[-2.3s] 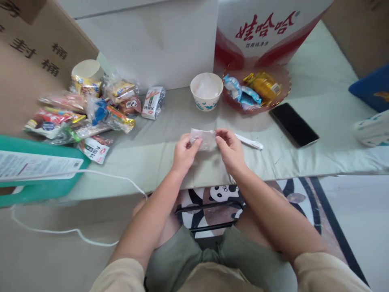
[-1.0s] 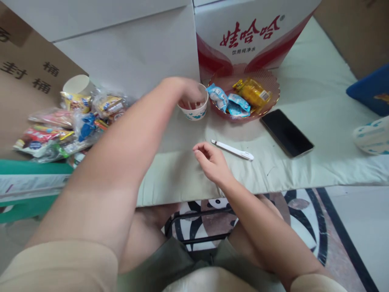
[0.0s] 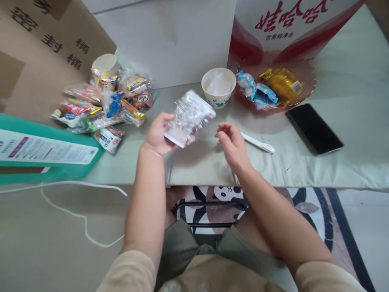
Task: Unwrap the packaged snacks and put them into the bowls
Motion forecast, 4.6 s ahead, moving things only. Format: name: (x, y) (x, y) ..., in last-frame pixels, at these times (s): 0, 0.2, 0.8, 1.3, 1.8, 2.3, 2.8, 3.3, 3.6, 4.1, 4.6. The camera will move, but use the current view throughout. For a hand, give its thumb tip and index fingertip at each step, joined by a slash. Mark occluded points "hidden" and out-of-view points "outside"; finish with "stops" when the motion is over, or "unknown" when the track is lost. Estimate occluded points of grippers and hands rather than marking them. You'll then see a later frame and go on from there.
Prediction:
white printed snack packets: (190, 118) (206, 149) (201, 139) (202, 138) (205, 139) (207, 140) (204, 141) (210, 142) (209, 143) (209, 142) (205, 142)
clear plastic wrap sheet: (190, 117) (206, 149) (200, 139) (201, 137) (204, 139) (206, 139) (199, 140) (203, 141) (202, 143) (206, 158) (202, 160)
white utility knife: (256, 143) (256, 143) (251, 138) (210, 147) (236, 149) (253, 137) (276, 143) stops
left hand: (178, 113)/(194, 120) (199, 141)/(206, 144) (195, 140)/(183, 125) (203, 147)/(193, 127) (201, 147)/(194, 128) (198, 142)/(197, 140) (185, 133)/(180, 131) (178, 129)/(175, 125) (181, 132)/(179, 133) (187, 169)/(181, 169) (189, 143)/(185, 147)
right hand: (217, 132)/(217, 127) (213, 140)/(215, 134) (249, 138)/(251, 131) (204, 145)/(208, 146) (232, 149)/(237, 151) (242, 139)/(240, 130) (221, 141)/(217, 139) (234, 139)/(233, 125) (229, 143)/(228, 144) (227, 159)/(225, 162) (209, 154)/(198, 146)

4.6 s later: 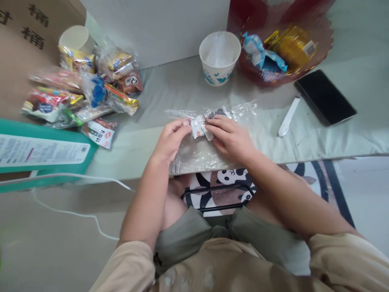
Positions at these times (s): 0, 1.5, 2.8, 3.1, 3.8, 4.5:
white printed snack packets: (210, 124) (220, 123) (236, 104) (342, 20) (283, 55) (283, 55)
clear plastic wrap sheet: (208, 144) (211, 148) (212, 135) (217, 132) (217, 128) (213, 109)
left hand: (193, 127)/(188, 131) (186, 122)/(185, 125) (185, 123)/(182, 123) (182, 120)/(180, 120) (182, 117)/(179, 116) (194, 148)/(189, 124)
right hand: (215, 137)/(201, 130) (212, 139)/(202, 134) (236, 115)/(228, 108) (346, 22)/(336, 2) (305, 7)/outside (233, 137)/(230, 139)

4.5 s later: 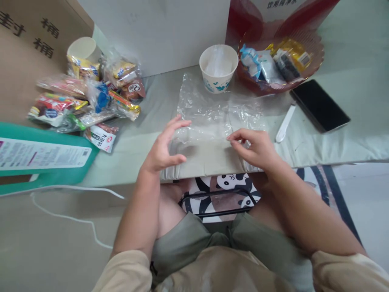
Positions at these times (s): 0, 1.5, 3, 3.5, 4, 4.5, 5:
clear plastic wrap sheet: (213, 115) (210, 130) (197, 137) (211, 139) (215, 133) (207, 137) (206, 138)
left hand: (193, 153)/(189, 129) (174, 133)/(175, 138) (151, 109)/(164, 110) (207, 140)/(207, 137) (196, 134)/(199, 134) (185, 124)/(191, 126) (198, 131)/(190, 111)
right hand: (232, 142)/(229, 144) (248, 125)/(248, 121) (202, 136)/(206, 134) (216, 132)/(219, 132) unknown

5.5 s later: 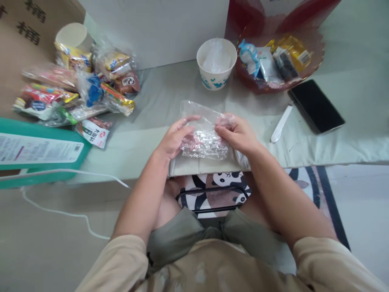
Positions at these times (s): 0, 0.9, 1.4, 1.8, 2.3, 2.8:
clear plastic wrap sheet: (204, 132) (212, 117) (212, 109) (226, 106) (225, 31) (218, 56)
left hand: (197, 127)/(199, 119) (176, 122)/(169, 112) (143, 117)/(138, 112) (235, 107)/(229, 99) (215, 47)/(217, 35) (211, 67)/(216, 62)
right hand: (212, 128)/(218, 126) (217, 123)/(222, 125) (219, 118)/(222, 119) (227, 111)/(228, 107) (239, 98)/(236, 102) (232, 98)/(229, 102)

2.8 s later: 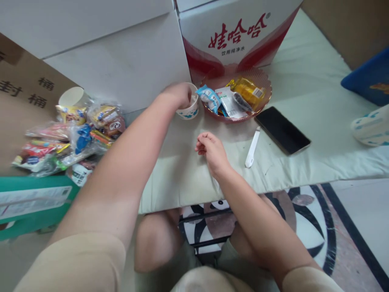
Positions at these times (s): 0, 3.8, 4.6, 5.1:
clear plastic wrap sheet: (189, 100) (180, 98) stops
bunch of yellow snack sticks: (102, 139) (204, 141) (197, 135) (190, 148)
clear plastic wrap sheet: (101, 141) (198, 140) (196, 130) (190, 145)
left hand: (185, 107)/(188, 104) (148, 139)/(150, 148) (187, 150)/(177, 139) (188, 165)/(185, 144)
right hand: (198, 138)/(198, 140) (185, 146)/(189, 143) (198, 145)/(206, 133) (187, 163)/(197, 165)

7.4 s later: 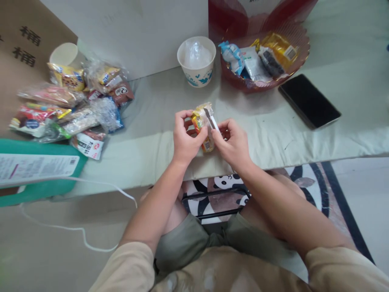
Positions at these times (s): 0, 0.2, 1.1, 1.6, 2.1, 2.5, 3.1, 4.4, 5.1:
white utility knife: (213, 124) (211, 128) (245, 116) (251, 120) stops
bunch of yellow snack sticks: (204, 127) (201, 127) (199, 131) (203, 132) (201, 129) (201, 131) (202, 134) (200, 138) (194, 140)
clear plastic wrap sheet: (204, 124) (201, 124) (199, 129) (202, 131) (201, 128) (195, 131) (201, 133) (189, 134) (191, 150)
left hand: (209, 126)/(192, 116) (206, 124)/(189, 117) (191, 126)/(178, 116) (175, 123)/(172, 124) (177, 121)/(170, 120) (157, 118)/(152, 120) (177, 124)/(171, 124) (175, 161)/(171, 158) (176, 128)/(180, 121)
right hand: (211, 131)/(213, 133) (209, 135)/(213, 137) (244, 120)/(242, 113) (230, 124)/(227, 123) (226, 129)/(220, 119) (231, 124)/(226, 123) (236, 130)/(231, 132) (212, 160)/(211, 159) (199, 148)/(186, 125)

